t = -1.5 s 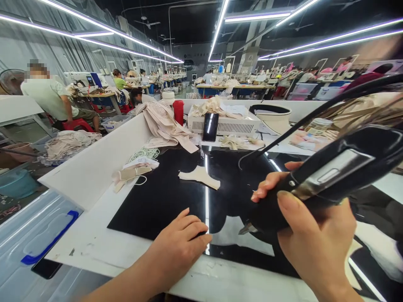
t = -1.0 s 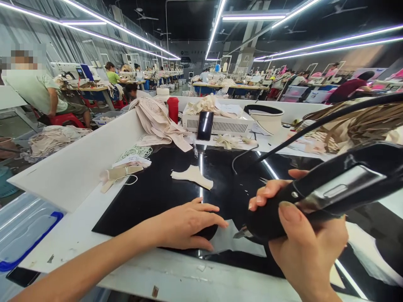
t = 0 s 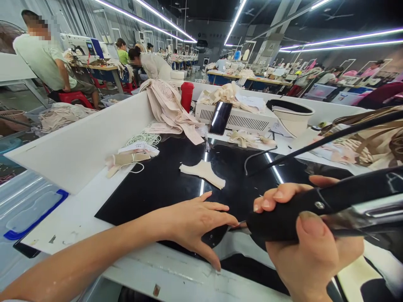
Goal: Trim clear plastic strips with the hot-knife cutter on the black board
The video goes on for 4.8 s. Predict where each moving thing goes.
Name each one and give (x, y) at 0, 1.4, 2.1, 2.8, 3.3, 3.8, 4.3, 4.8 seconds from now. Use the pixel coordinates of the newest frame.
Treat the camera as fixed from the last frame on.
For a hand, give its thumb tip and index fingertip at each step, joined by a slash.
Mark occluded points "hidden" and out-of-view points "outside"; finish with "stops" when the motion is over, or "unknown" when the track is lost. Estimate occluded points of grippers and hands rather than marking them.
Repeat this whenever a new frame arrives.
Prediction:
black hot-knife cutter: (334, 206) (394, 235) outside (371, 207) (383, 210) (383, 213) (400, 224) outside
clear curved plastic strip: (238, 243) (238, 235) (224, 232) (223, 225) (223, 225) (223, 230) (224, 234) (226, 235)
left hand: (223, 273)/(244, 231) (217, 256)/(218, 246) (214, 217)/(219, 221) (222, 272)/(237, 231) (223, 279)/(241, 233) (227, 276)/(242, 233) (226, 273)/(244, 234) (226, 272)/(245, 234)
right hand: (297, 204)/(313, 182) (348, 225)/(357, 195) (322, 218)/(331, 193) (297, 201)/(310, 194) (309, 210)/(318, 192) (301, 207)/(320, 192) (307, 220)/(324, 198) (338, 241)/(341, 208)

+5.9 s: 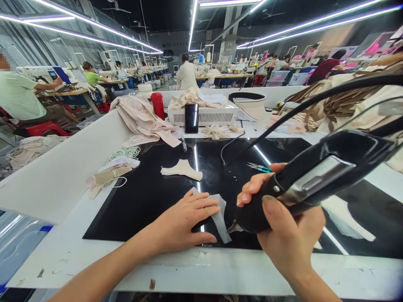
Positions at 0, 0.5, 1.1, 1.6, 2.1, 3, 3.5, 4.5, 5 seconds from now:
black hot-knife cutter: (316, 179) (330, 159) (307, 170) (313, 172) (314, 169) (303, 170) (312, 177) (314, 187) (310, 191)
clear curved plastic strip: (217, 213) (224, 215) (223, 220) stops
left hand: (215, 245)/(224, 212) (221, 238)/(223, 240) (216, 234)/(227, 224) (214, 234)/(228, 223) (211, 237)/(223, 220) (210, 238)/(228, 232) (210, 241)/(229, 234) (214, 246)/(231, 236) (214, 247)/(228, 238)
right hand: (259, 191)/(272, 170) (276, 167)/(296, 154) (255, 184)/(267, 164) (258, 185)/(270, 165) (263, 180)/(277, 161) (254, 181)/(270, 162) (255, 191)/(271, 170) (260, 201)/(270, 177) (256, 208)/(264, 179)

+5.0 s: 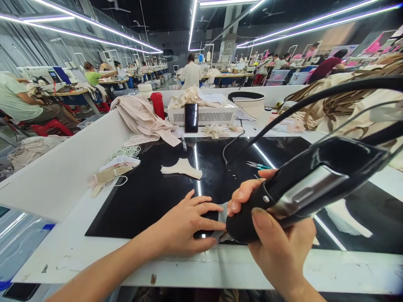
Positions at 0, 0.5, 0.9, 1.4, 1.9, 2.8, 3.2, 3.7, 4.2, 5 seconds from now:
black hot-knife cutter: hidden hidden hidden (373, 162) (380, 163) outside (341, 134) stops
clear curved plastic strip: (223, 218) (229, 216) (236, 215) (237, 214) (240, 215) (224, 215) (223, 216) (214, 214) (200, 191) (186, 169)
left hand: (214, 243)/(228, 235) (213, 243)/(226, 230) (229, 246)/(239, 222) (232, 246)/(239, 222) (229, 243)/(241, 224) (214, 203)/(219, 197) (213, 203)/(215, 206) (216, 203)/(217, 200) (202, 187)/(195, 193) (183, 168)/(180, 167)
right hand: (254, 203)/(262, 176) (281, 181)/(296, 163) (287, 178)/(300, 163) (278, 178)/(293, 165) (286, 175)/(302, 162) (293, 174)/(309, 165) (292, 207)/(290, 201) (223, 202)/(218, 204) (209, 186)/(209, 187) (190, 167)/(191, 169)

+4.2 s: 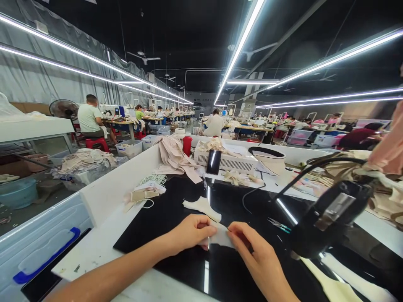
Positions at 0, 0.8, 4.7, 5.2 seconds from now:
clear curved plastic strip: (219, 235) (205, 207) hidden hidden
left hand: (222, 230)/(213, 235) (201, 205)/(198, 203) unknown
right hand: (229, 232)/(228, 233) (209, 206)/(209, 209) unknown

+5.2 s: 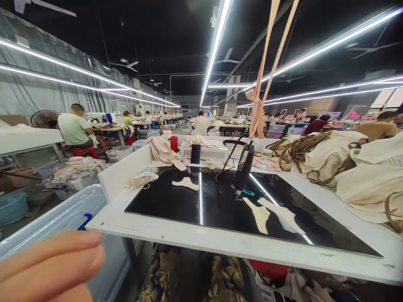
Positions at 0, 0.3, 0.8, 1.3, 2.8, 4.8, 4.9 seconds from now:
clear curved plastic strip: hidden hidden hidden hidden (270, 201) (212, 216) (209, 214)

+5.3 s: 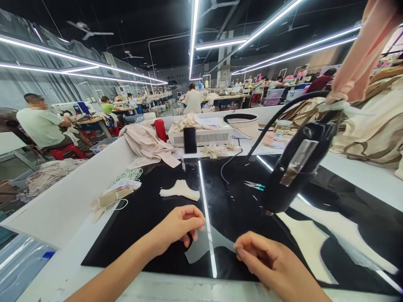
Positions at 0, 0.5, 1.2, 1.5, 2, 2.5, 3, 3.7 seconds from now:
clear curved plastic strip: (208, 241) (214, 244) (213, 241) (219, 239) (217, 244) (216, 243) stops
left hand: (208, 222)/(201, 225) (211, 226)/(211, 230) (213, 226)/(214, 230) (212, 240)/(217, 237) (208, 242)/(221, 243) (199, 238)/(212, 232) (197, 237)/(209, 231) (202, 238)/(211, 233)
right hand: (233, 248)/(237, 263) (238, 270)/(235, 277) (234, 242)/(233, 251) (241, 244)/(238, 253) (330, 233)/(324, 238) (355, 244)/(351, 244) (363, 253)/(357, 262) (365, 256)/(360, 264)

